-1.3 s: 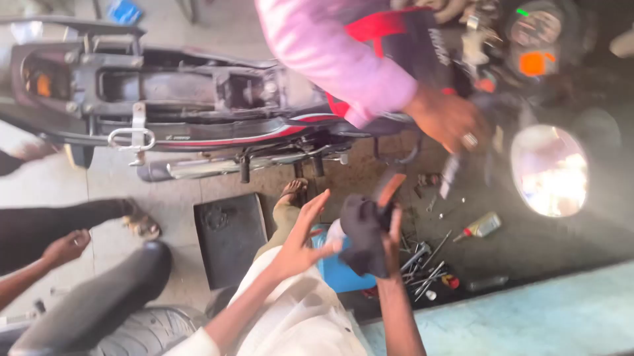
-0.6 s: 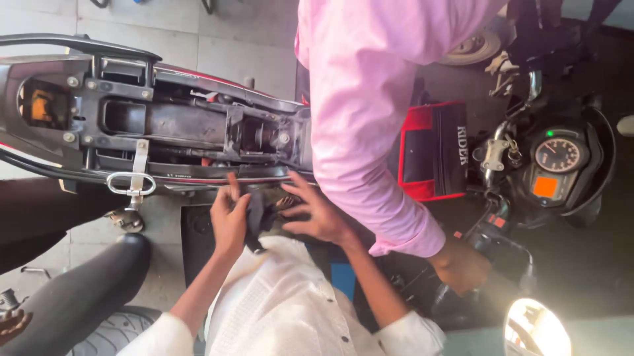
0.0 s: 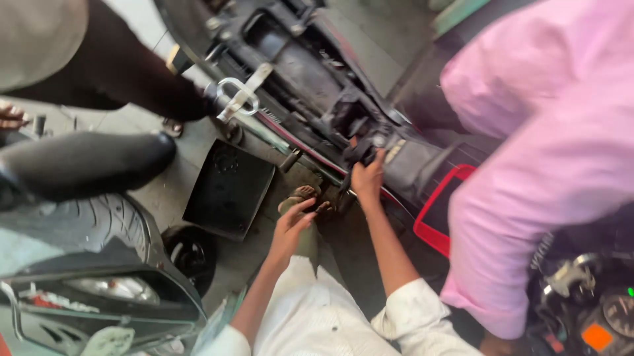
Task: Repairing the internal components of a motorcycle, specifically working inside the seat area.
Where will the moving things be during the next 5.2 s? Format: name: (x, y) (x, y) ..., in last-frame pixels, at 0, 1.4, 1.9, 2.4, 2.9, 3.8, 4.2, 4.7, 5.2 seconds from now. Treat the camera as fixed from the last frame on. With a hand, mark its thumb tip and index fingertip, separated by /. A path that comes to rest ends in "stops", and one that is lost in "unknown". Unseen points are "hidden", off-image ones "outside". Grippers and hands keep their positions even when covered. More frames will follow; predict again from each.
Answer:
dark cleaning rag: (359, 155) (326, 72) (335, 103) (344, 132) (334, 126) (355, 117) (330, 89) (289, 44) (339, 88)
left hand: (312, 215)/(316, 200) (304, 81)/(309, 60) (370, 108)/(371, 104) (357, 144)/(357, 141) (317, 134)/(317, 125) (355, 114)/(354, 105) (295, 51)/(288, 35) (295, 86)/(292, 68) (338, 115)/(334, 102)
right hand: (358, 157)/(370, 147) (324, 75)/(334, 61) (360, 110)/(367, 105) (342, 138)/(347, 132) (316, 131)/(320, 123) (363, 127)/(366, 120) (279, 45)/(278, 32) (287, 63)/(282, 50) (334, 103)/(327, 90)

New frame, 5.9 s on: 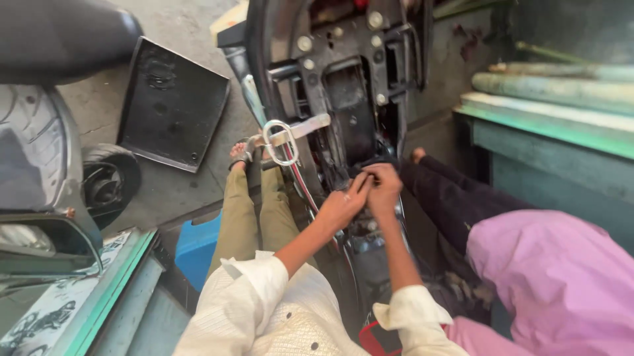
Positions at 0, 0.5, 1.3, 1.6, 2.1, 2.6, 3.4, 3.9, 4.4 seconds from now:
dark cleaning rag: (374, 166) (328, 13) (350, 108) (308, 47) (372, 142) (335, 82) (349, 74) (344, 69) (379, 195)
left hand: (347, 202)/(361, 180) (307, 81)/(304, 48) (345, 170)/(360, 140) (298, 79)/(300, 58) (352, 188)/(366, 168) (325, 127)/(332, 91) (362, 93)/(351, 81) (316, 146)/(325, 134) (325, 197)/(346, 150)
right hand: (368, 175)/(365, 168) (317, 36)/(319, 8) (361, 147)/(360, 137) (293, 60)/(295, 43) (378, 173)/(371, 165) (326, 117)/(328, 88) (335, 128)/(353, 98) (331, 90)/(333, 84) (398, 190)/(381, 188)

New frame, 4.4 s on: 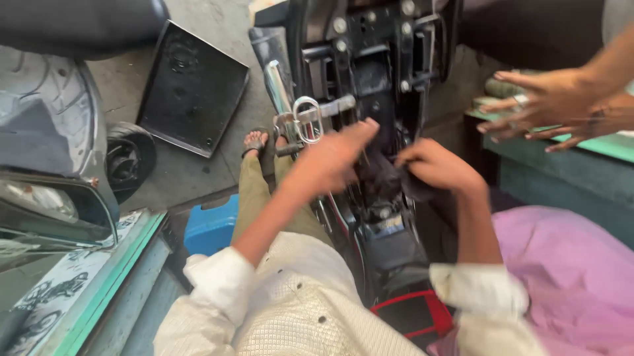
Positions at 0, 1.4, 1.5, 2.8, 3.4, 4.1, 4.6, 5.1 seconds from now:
dark cleaning rag: (394, 178) (384, 118) (383, 116) outside stops
left hand: (348, 170)/(372, 124) (351, 154)/(364, 127) (349, 154)/(361, 121) (302, 164)/(335, 156) (306, 227)/(323, 195) (300, 226)/(318, 195) (322, 267)/(334, 240) (272, 176)/(287, 144)
right hand: (416, 169)/(399, 168) (343, 147)/(356, 128) (358, 149)/(355, 135) (304, 229)/(303, 177) (350, 203)/(306, 177) (307, 193)/(312, 171) (264, 227)/(273, 196) (294, 245)/(308, 225)

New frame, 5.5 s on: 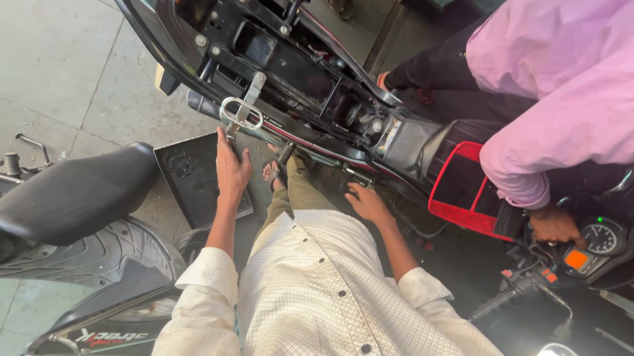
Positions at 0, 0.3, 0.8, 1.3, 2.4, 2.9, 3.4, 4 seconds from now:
dark cleaning rag: outside outside outside (328, 102) (348, 116) (354, 90) (364, 104) (356, 99)
left hand: (248, 151)/(218, 126) (246, 145)/(230, 135) (253, 150)/(234, 135) (277, 144)/(256, 120) (352, 131)/(335, 116) (342, 97)/(327, 81) (377, 135)/(359, 122) (344, 109)/(347, 94)
right hand: (347, 195)/(350, 183) (357, 223)/(358, 217) (350, 201)/(351, 194) (322, 136)/(352, 103) (339, 132)/(340, 122) (321, 86)/(335, 73) (365, 150)/(358, 145) (369, 100)/(375, 77)

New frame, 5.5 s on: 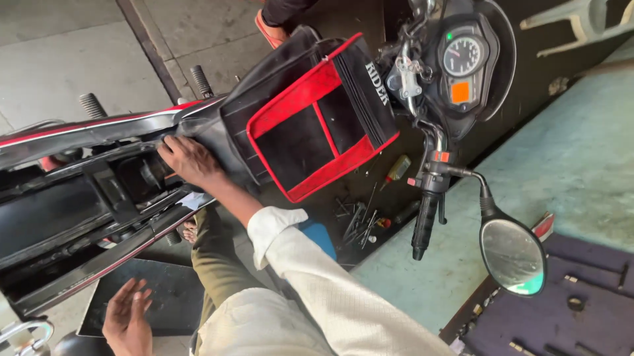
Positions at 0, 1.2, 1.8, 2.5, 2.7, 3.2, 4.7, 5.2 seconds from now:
dark cleaning rag: (186, 188) (176, 201) (193, 175) (197, 214) (199, 172) (192, 176) (167, 216) (192, 160)
left hand: (139, 292)/(132, 281) (169, 219)/(170, 201) (191, 221)/(184, 207) (186, 246)/(178, 229) (187, 242)/(178, 223) (180, 227)/(169, 204) (170, 228)/(156, 211) (167, 184)/(161, 177)
right hand: (168, 155)/(164, 148) (194, 225)/(178, 189) (191, 202)/(182, 183) (202, 224)/(190, 205) (207, 197)/(195, 175) (193, 189)/(187, 177) (172, 223)/(166, 211) (166, 181)/(167, 174)

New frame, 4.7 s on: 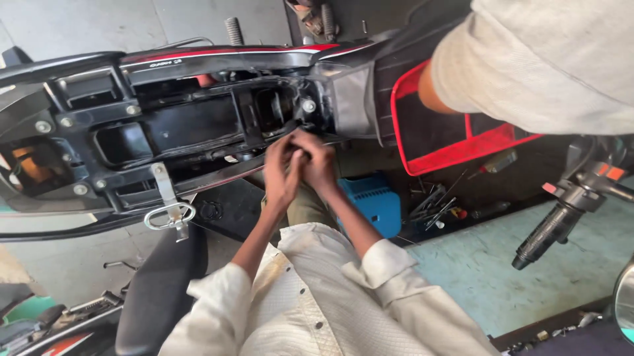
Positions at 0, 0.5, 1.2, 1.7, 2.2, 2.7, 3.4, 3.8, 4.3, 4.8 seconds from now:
dark cleaning rag: (295, 141) (322, 95) (326, 100) (297, 151) (321, 88) (301, 142) (315, 105) (308, 128) (302, 146) (316, 113)
left hand: (299, 152)/(289, 134) (300, 112)/(293, 104) (309, 157)/(302, 145) (290, 162)/(277, 146) (301, 160)/(291, 143) (294, 156)/(283, 138) (293, 161)/(282, 147) (313, 145)/(302, 126) (308, 147)/(299, 142) (312, 133)/(296, 118)
right hand: (297, 149)/(295, 136) (296, 110)/(298, 103) (320, 116)/(318, 100) (292, 145)/(287, 132) (309, 99)/(305, 83) (312, 137)/(316, 134) (308, 118)/(320, 99) (304, 130)/(305, 123) (303, 146)/(301, 132) (296, 127)/(297, 112)

